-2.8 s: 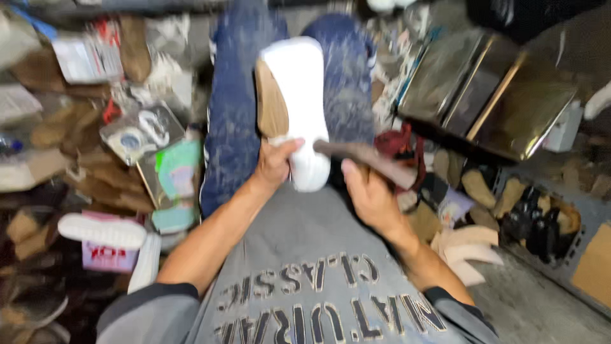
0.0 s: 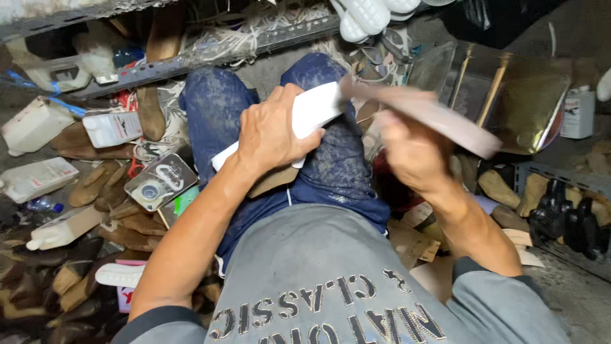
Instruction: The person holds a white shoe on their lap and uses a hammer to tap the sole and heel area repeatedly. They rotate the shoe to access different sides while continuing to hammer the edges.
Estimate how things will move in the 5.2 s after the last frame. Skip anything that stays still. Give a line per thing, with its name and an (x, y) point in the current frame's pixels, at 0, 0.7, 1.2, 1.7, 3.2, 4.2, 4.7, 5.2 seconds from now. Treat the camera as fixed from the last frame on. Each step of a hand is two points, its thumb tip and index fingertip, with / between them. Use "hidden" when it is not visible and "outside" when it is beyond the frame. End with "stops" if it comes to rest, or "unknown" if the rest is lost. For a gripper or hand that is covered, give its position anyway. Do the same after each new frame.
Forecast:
white shoe on a wooden last: (286, 126) (298, 157) (324, 159) (317, 161) (314, 154) (303, 157) (290, 149) (289, 144)
cobbler's hammer: (420, 113) (466, 86) (420, 113) (403, 119) (397, 39) (414, 109) (396, 99) (420, 71)
left hand: (320, 137)/(299, 103) (320, 139)/(307, 113) (348, 169)/(342, 118) (349, 149)/(338, 114) (318, 125)/(321, 100) (305, 127)/(312, 102) (304, 186)/(266, 146) (301, 187)/(266, 148)
right hand: (372, 126)/(363, 116) (449, 98)/(438, 103) (403, 120)/(404, 133) (382, 141)/(372, 122) (378, 68)/(412, 97) (381, 138)/(373, 176) (398, 106)/(387, 118) (382, 98)/(376, 93)

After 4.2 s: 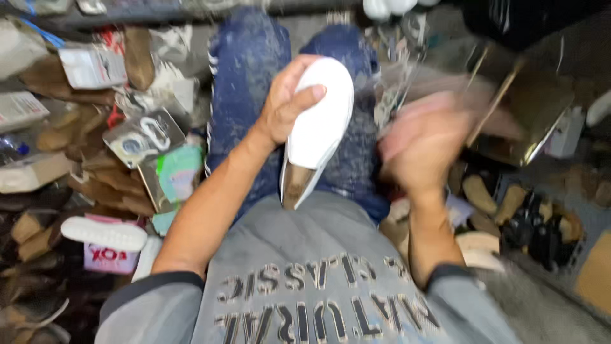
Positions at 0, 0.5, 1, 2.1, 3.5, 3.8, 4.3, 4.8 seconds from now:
white shoe on a wooden last: (315, 132) (298, 122) (297, 117) (298, 102) (304, 93) (301, 87) (305, 87) (313, 100)
cobbler's hammer: (444, 100) (428, 85) (461, 59) (431, 76) (439, 82) (441, 86) (452, 118) (432, 158)
left hand: (324, 99)/(334, 75) (307, 164)/(272, 114) (304, 165)/(272, 116) (301, 138)/(269, 97) (300, 105)/(277, 81) (301, 101)/(278, 79) (295, 101)/(289, 88) (293, 94)/(296, 100)
right hand: (403, 126)/(384, 164) (430, 94)/(413, 105) (413, 82)/(405, 76) (391, 93)/(387, 111) (405, 95)/(386, 127) (381, 110)/(376, 136) (408, 134)/(390, 133) (402, 158)/(391, 156)

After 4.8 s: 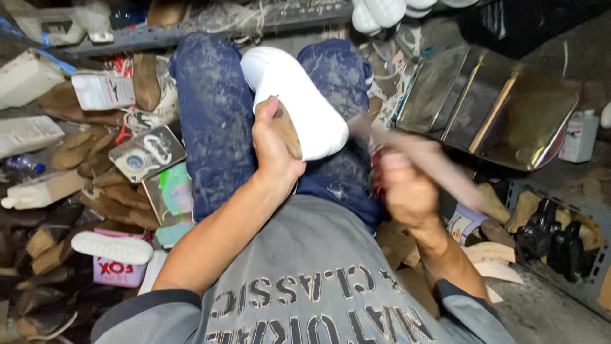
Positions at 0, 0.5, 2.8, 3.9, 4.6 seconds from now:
white shoe on a wooden last: (296, 105) (296, 102) (290, 85) (270, 93) (266, 89)
cobbler's hammer: (418, 158) (378, 173) (389, 124) (293, 130) (336, 125)
left hand: (275, 100)/(280, 106) (267, 91)/(282, 94) (237, 88)/(236, 72) (182, 86)/(231, 75) (167, 91)/(230, 76)
right hand: (387, 159)/(377, 158) (360, 169)/(359, 172) (362, 132)/(360, 124) (269, 131)/(274, 119) (286, 120)/(297, 107)

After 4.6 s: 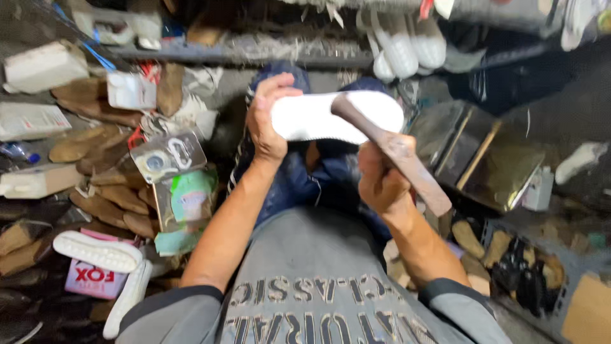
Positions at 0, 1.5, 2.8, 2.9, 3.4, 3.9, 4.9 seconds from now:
white shoe on a wooden last: (332, 117) (335, 184) (335, 124) (334, 124) (333, 127) (334, 125) (333, 119)
cobbler's hammer: (391, 151) (514, 223) (412, 181) (410, 173) (417, 177) (400, 178) (398, 163)
left hand: (256, 107)/(300, 103) (313, 213)/(327, 164) (331, 120)/(300, 110) (329, 121)/(304, 109) (331, 129)/(299, 104) (334, 127)/(304, 100) (331, 130)/(307, 99)
right hand: (351, 143)/(357, 134) (546, 256)/(511, 186) (382, 173)/(383, 162) (380, 167)/(377, 160) (386, 176)/(385, 162) (370, 173)/(370, 164) (364, 161)/(363, 154)

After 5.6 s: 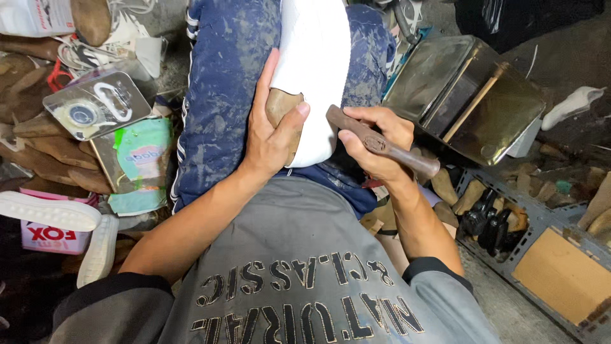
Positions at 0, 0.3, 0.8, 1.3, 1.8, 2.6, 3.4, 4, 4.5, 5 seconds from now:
white shoe on a wooden last: (309, 76) (312, 78) (310, 101) (310, 103) (311, 107) (317, 112) (320, 119) (323, 119) (323, 120) (332, 87)
cobbler's hammer: (378, 143) (394, 85) (384, 158) (380, 150) (382, 152) (405, 140) (419, 137) (443, 87) (436, 113) (514, 106)
left hand: (304, 108)/(275, 57) (308, 109)/(277, 56) (318, 82)/(295, 41) (315, 87)/(298, 49) (319, 89)/(303, 51) (331, 101)/(306, 56) (343, 116)/(313, 59) (341, 117)/(313, 65) (341, 116)/(314, 61) (348, 146)/(351, 18)
right hand: (345, 135)/(350, 116) (348, 107)/(346, 104) (351, 152)/(356, 133) (343, 145)/(343, 135) (347, 141)/(353, 122) (361, 131)/(372, 108) (370, 128)/(374, 102) (379, 109)/(377, 93) (378, 109)/(381, 88) (471, 102)/(465, 81)

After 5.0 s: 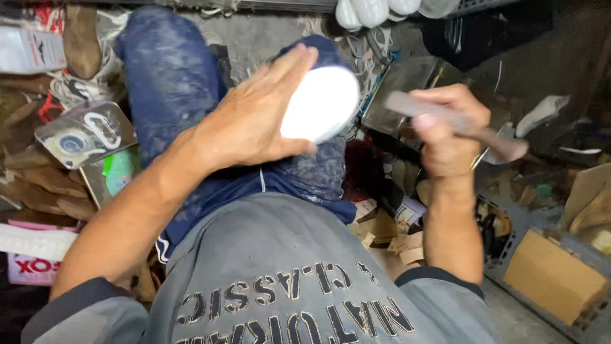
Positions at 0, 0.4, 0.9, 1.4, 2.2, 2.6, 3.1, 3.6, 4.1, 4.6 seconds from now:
white shoe on a wooden last: (301, 113) (289, 111) (287, 111) (271, 107) (274, 110) (263, 88) (278, 101) (275, 102) (276, 98) (281, 97)
cobbler's hammer: (453, 122) (388, 157) (384, 146) (399, 155) (410, 94) (406, 168) (363, 193) (368, 147) (366, 168) (379, 165)
left hand: (320, 163)/(313, 56) (328, 132)/(311, 65) (333, 125)/(312, 61) (331, 145)/(334, 71) (327, 165)/(330, 106) (281, 93)/(232, 75) (301, 100)/(230, 73) (299, 107)/(234, 79) (291, 108)/(242, 80) (294, 98)/(243, 74)
right hand: (418, 120)/(414, 103) (355, 141)/(366, 122) (350, 125)/(357, 112) (359, 152)/(363, 131) (363, 125)/(359, 114) (371, 164)/(369, 148) (333, 179)/(343, 161) (325, 155)/(326, 149) (333, 163)/(337, 146) (346, 158)/(348, 143)

